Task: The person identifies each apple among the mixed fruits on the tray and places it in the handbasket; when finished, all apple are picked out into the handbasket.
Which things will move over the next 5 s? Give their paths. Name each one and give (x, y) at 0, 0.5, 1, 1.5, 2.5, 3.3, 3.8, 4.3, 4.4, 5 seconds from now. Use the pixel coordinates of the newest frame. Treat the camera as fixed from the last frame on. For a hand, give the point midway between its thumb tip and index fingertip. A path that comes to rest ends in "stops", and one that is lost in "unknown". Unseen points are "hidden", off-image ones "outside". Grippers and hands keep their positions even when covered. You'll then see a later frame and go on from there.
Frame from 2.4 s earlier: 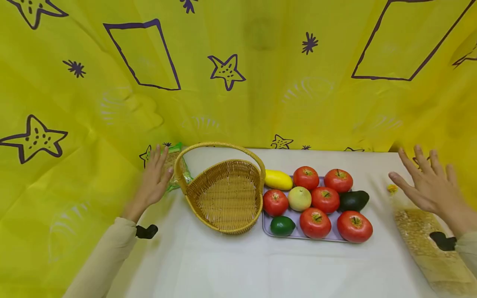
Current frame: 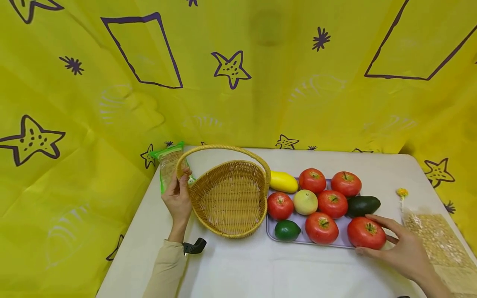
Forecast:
red apple: (366, 233) (368, 228) (348, 213) (325, 205) (276, 202) (238, 199) (220, 190) (215, 181) stops
right hand: (367, 234) (370, 226) (352, 211) (329, 205) (280, 201) (240, 199) (222, 190) (217, 182) stops

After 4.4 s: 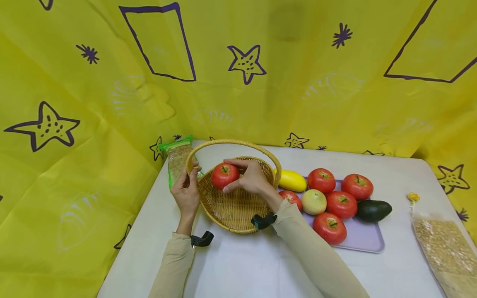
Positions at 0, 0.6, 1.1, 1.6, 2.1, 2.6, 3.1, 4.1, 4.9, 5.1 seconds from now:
right hand: (226, 176) (227, 176) (228, 178) (230, 181) (226, 182) (232, 182) (262, 200) (330, 215) (332, 227) (331, 228)

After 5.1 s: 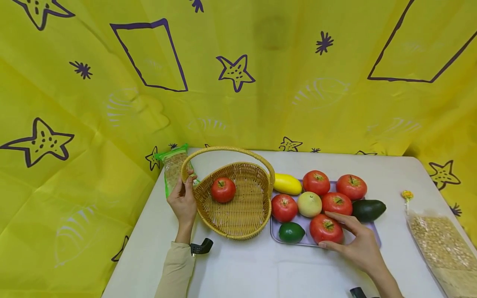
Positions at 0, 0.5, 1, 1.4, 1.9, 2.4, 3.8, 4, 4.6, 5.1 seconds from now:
red apple: (326, 230) (326, 229) (327, 232) (330, 232) (316, 225) (286, 219) (234, 193) (232, 189) (232, 181) (237, 178)
right hand: (327, 230) (323, 231) (327, 233) (331, 232) (319, 224) (289, 218) (231, 192) (230, 188) (230, 181) (236, 177)

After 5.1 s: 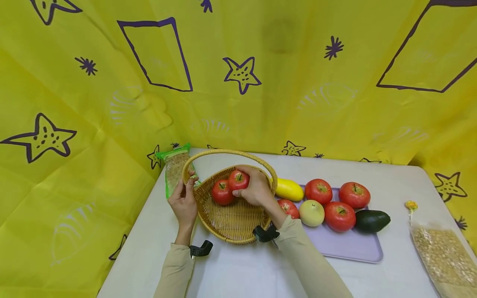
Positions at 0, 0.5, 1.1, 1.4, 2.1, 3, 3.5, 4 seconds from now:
red apple: (238, 180) (242, 179) (245, 181) (244, 182) (244, 185) (243, 186) stops
right hand: (238, 180) (242, 178) (245, 180) (244, 181) (244, 182) (237, 184) (251, 209) (303, 215)

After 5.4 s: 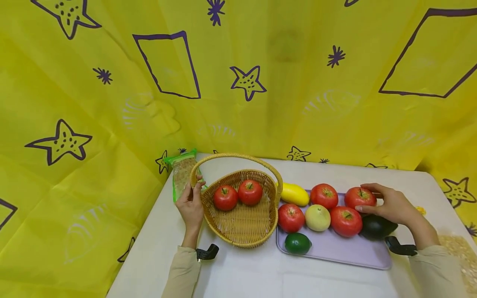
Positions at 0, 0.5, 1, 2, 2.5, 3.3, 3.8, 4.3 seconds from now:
red apple: (360, 199) (359, 199) (365, 194) (348, 191) (325, 198) (289, 211) (280, 215) (260, 215)
right hand: (364, 199) (360, 198) (369, 192) (355, 187) (333, 195) (296, 207) (285, 212) (263, 212)

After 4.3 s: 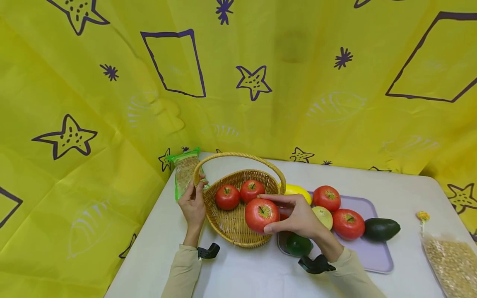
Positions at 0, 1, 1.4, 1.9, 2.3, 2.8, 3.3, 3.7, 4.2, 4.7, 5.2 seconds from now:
red apple: (262, 215) (238, 214) (231, 214) (232, 216) (230, 220) (230, 221) stops
right hand: (266, 212) (239, 211) (233, 211) (232, 214) (231, 216) (231, 219) (233, 221) (237, 222) stops

